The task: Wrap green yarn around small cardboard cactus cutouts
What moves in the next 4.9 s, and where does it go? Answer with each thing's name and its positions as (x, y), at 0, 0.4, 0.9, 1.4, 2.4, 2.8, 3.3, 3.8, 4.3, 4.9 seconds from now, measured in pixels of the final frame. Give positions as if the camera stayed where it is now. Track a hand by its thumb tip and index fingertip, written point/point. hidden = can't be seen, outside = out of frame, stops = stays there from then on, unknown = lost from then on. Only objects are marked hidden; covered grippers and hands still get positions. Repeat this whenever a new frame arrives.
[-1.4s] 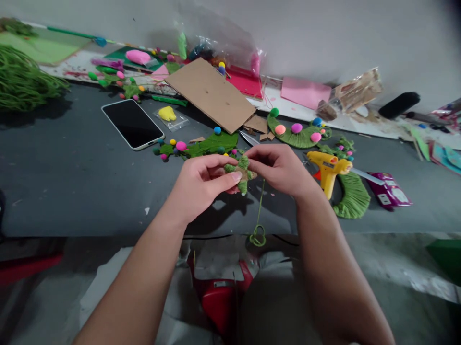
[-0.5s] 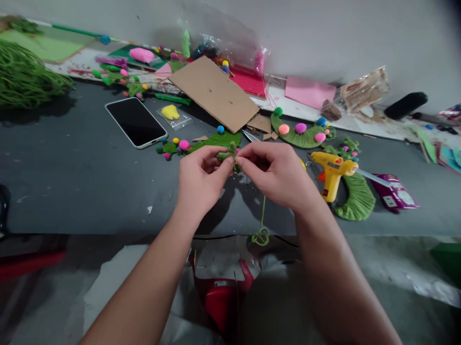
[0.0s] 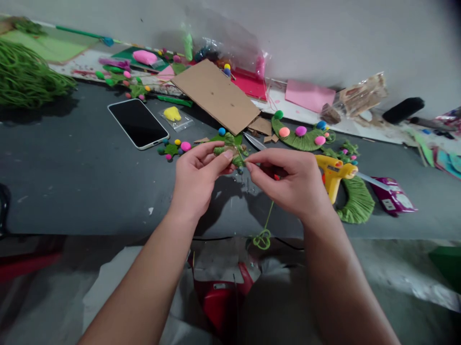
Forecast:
small yarn-wrapped cardboard cutout: (234, 154) (238, 161) (244, 178) (238, 173) (238, 168) (244, 180) (240, 178) (244, 180) (239, 174) (233, 162)
left hand: (236, 154)/(228, 144) (237, 160)/(233, 152) (246, 176)/(247, 169) (241, 174)/(240, 165) (237, 164)/(233, 157) (248, 179)/(244, 174) (242, 180)/(241, 173) (246, 182)/(247, 177) (252, 177)/(243, 170) (233, 165)/(226, 155)
right hand: (252, 169)/(244, 170) (249, 173)/(245, 177) (250, 176)/(253, 183) (245, 170)/(245, 177) (250, 177)/(247, 183) (249, 177)/(252, 182) (251, 180)/(259, 185) (250, 169)/(252, 175) (247, 169)/(244, 174) (248, 170)/(239, 173)

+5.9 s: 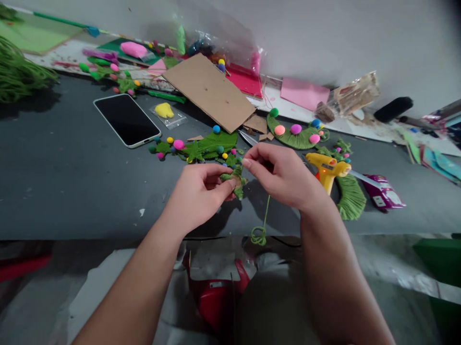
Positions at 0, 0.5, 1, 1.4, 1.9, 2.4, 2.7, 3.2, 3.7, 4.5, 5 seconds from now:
small yarn-wrapped cardboard cutout: (236, 180) (228, 169) (226, 161) (240, 178) (227, 172) (221, 156) (221, 157) (231, 165) (228, 161) (242, 188) (236, 179)
green yarn strand: (267, 211) (261, 220) (264, 219) (264, 208) (261, 215) (263, 221) (264, 219) (263, 214) (263, 222) (267, 213) (267, 216)
left hand: (243, 182)/(239, 178) (234, 167)/(227, 163) (228, 166)/(221, 156) (242, 181)/(237, 173) (233, 172)/(230, 168) (223, 158)/(216, 148) (224, 159)/(218, 151) (235, 170)/(231, 162) (230, 161)/(224, 153) (246, 189)/(244, 185) (241, 182)/(237, 177)
right hand: (246, 164)/(249, 171) (239, 174)/(237, 181) (245, 174)/(237, 177) (243, 167)/(241, 172) (236, 174)/(233, 182) (238, 168)/(232, 173) (240, 162)/(235, 164) (238, 158)/(238, 166) (244, 174)/(236, 177) (250, 183)/(248, 192) (246, 179)/(242, 188)

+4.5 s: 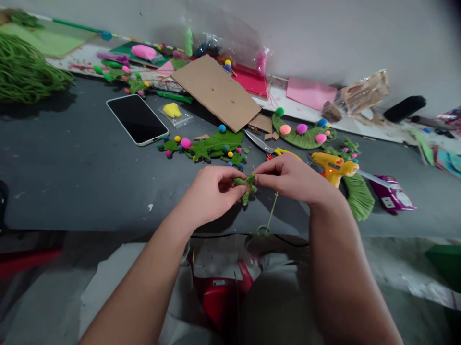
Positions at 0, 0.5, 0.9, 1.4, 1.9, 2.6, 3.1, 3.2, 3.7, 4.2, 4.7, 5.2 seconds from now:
small yarn-wrapped cardboard cutout: (247, 186) (241, 177) (235, 159) (239, 164) (244, 180) (237, 160) (249, 177) (251, 179) (243, 171) (235, 159) (232, 153) (249, 175)
green yarn strand: (272, 211) (272, 213) (270, 217) (270, 211) (273, 211) (270, 217) (271, 206) (271, 207) (269, 211) (266, 216) (263, 215) (268, 204)
left hand: (251, 187)/(249, 182) (246, 179)/(242, 175) (239, 160)/(232, 154) (241, 167)/(237, 160) (248, 181)/(246, 178) (241, 161)/(234, 155) (252, 176)/(247, 170) (254, 179)/(250, 175) (249, 173)/(247, 171) (239, 159)/(231, 151) (233, 156)/(226, 148) (251, 178)/(248, 170)
right hand: (255, 181)/(253, 190) (251, 176)/(248, 186) (255, 174)/(246, 182) (250, 179)/(247, 189) (254, 173)/(254, 181) (255, 172)/(244, 175) (254, 168)/(249, 173) (256, 167)/(253, 173) (249, 165)/(249, 174) (247, 168)/(240, 170) (246, 166)/(245, 170) (252, 165)/(250, 170)

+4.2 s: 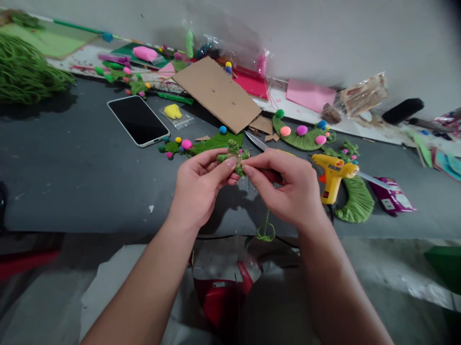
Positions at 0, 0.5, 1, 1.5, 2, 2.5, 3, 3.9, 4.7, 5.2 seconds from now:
small yarn-wrapped cardboard cutout: (236, 160) (234, 154) (250, 176) (250, 175) (238, 163) (241, 163) (249, 179) (239, 167) (250, 180) (246, 175)
green yarn strand: (267, 218) (265, 216) (269, 205) (273, 212) (264, 219) (259, 215) (263, 208) (259, 217) (261, 206) (255, 206)
left hand: (240, 161)/(232, 152) (235, 158)/(227, 149) (252, 180)/(249, 172) (254, 180)/(249, 173) (243, 163)/(234, 156) (242, 164)/(235, 155) (252, 181)/(249, 174) (244, 166)/(235, 159) (253, 183)/(247, 173) (251, 176)/(245, 171)
right hand: (248, 169)/(242, 172) (247, 167)/(246, 171) (253, 166)/(251, 171) (257, 166)/(258, 173) (251, 172)/(248, 181) (247, 176)/(251, 185) (252, 168)/(255, 174) (254, 178)/(246, 183) (249, 168)/(250, 173) (252, 162)/(255, 171)

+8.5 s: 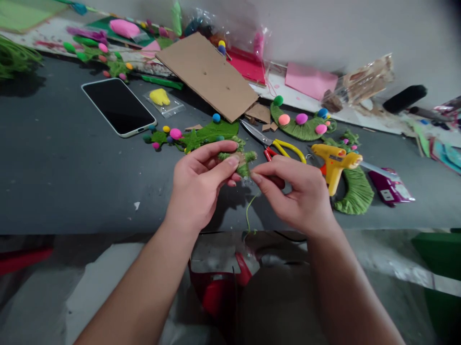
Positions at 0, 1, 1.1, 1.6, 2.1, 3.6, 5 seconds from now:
small yarn-wrapped cardboard cutout: (240, 159) (247, 173) (243, 173) (238, 158) (244, 162) (241, 158) (246, 173)
green yarn strand: (248, 208) (260, 208) (258, 209) (253, 208) (249, 204) (257, 217) (263, 206)
left hand: (244, 160)/(237, 149) (249, 175)/(249, 166) (249, 172)/(247, 163) (240, 159)/(232, 146) (246, 163)/(240, 151) (244, 158)/(236, 146) (248, 176)/(248, 169)
right hand: (256, 180)/(252, 184) (253, 162)/(253, 169) (251, 164)/(251, 170) (250, 174)/(248, 181) (246, 178)/(251, 183) (254, 171)/(248, 173) (253, 163)/(255, 170)

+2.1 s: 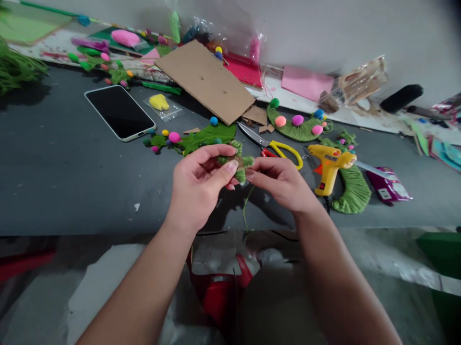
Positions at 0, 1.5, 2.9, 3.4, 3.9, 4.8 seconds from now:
small yarn-wrapped cardboard cutout: (239, 163) (236, 159) (242, 174) (233, 161) (235, 159) (244, 173)
green yarn strand: (245, 204) (252, 216) (259, 206) (255, 216) (255, 211) (262, 207)
left hand: (241, 165)/(235, 153) (238, 159)/(231, 148) (244, 177)/(244, 170) (239, 162)/(234, 153) (235, 159)/(229, 148) (245, 176)/(247, 167)
right hand: (242, 178)/(247, 184) (249, 171)/(243, 174) (249, 164)/(251, 171) (246, 175)/(240, 180) (247, 176)/(244, 181) (253, 164)/(253, 169)

